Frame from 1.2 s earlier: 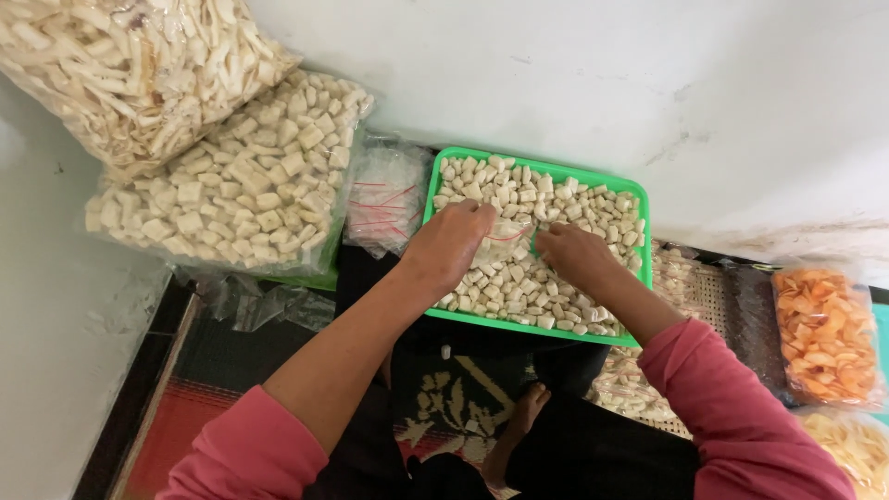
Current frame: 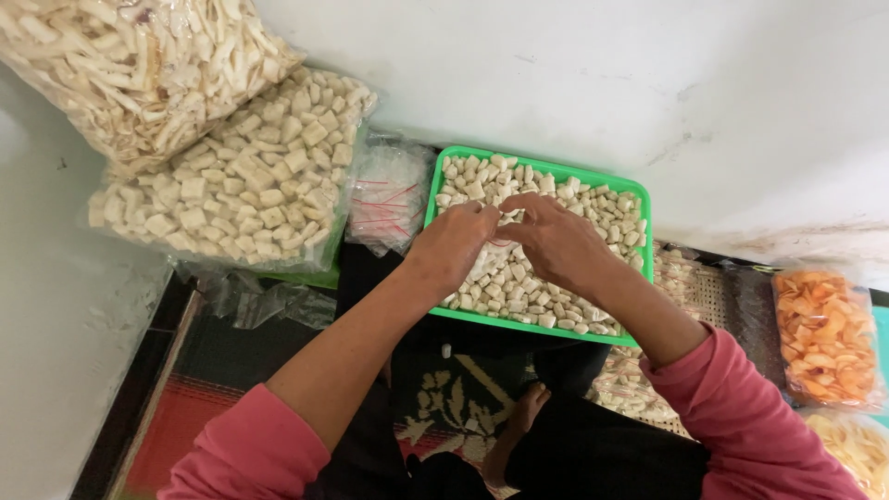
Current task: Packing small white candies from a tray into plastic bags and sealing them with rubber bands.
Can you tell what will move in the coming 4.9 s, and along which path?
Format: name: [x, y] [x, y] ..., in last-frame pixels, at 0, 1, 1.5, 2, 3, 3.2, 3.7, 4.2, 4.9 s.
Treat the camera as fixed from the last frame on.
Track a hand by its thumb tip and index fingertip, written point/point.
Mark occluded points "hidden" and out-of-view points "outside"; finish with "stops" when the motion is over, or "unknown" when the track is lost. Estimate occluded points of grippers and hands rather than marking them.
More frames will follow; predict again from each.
right hand: [526, 237]/[502, 235] [538, 247]/[533, 235] [529, 254]/[533, 247] [511, 220]/[503, 207] [507, 245]/[496, 227] [508, 239]/[499, 224] [507, 240]/[498, 230] [510, 242]/[502, 234] [502, 249]/[507, 244]

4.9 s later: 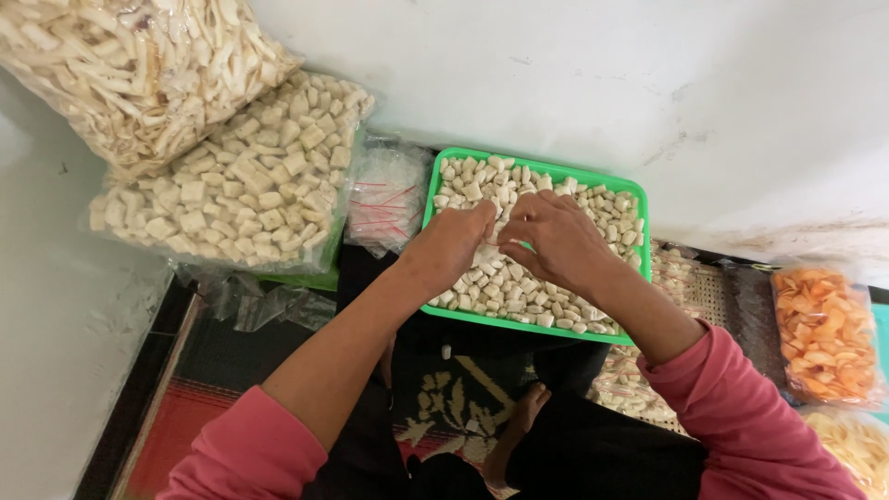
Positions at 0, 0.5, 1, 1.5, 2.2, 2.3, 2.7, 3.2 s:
small clear zip bag of white candies: [488, 254] [505, 269] [548, 285] [717, 286] [692, 382] [686, 384] [667, 392] [678, 397]
left hand: [472, 238]/[479, 237] [500, 257]/[504, 218] [541, 254]/[540, 257] [560, 249]/[582, 232] [446, 230]/[459, 214] [442, 230]/[455, 215] [439, 226]/[451, 212] [412, 195]/[447, 163]
right hand: [501, 249]/[506, 244] [519, 250]/[514, 248] [564, 261]/[559, 253] [740, 283]/[740, 276] [727, 384]/[727, 386] [717, 386]/[715, 388] [701, 391]/[694, 395] [750, 317]/[739, 321]

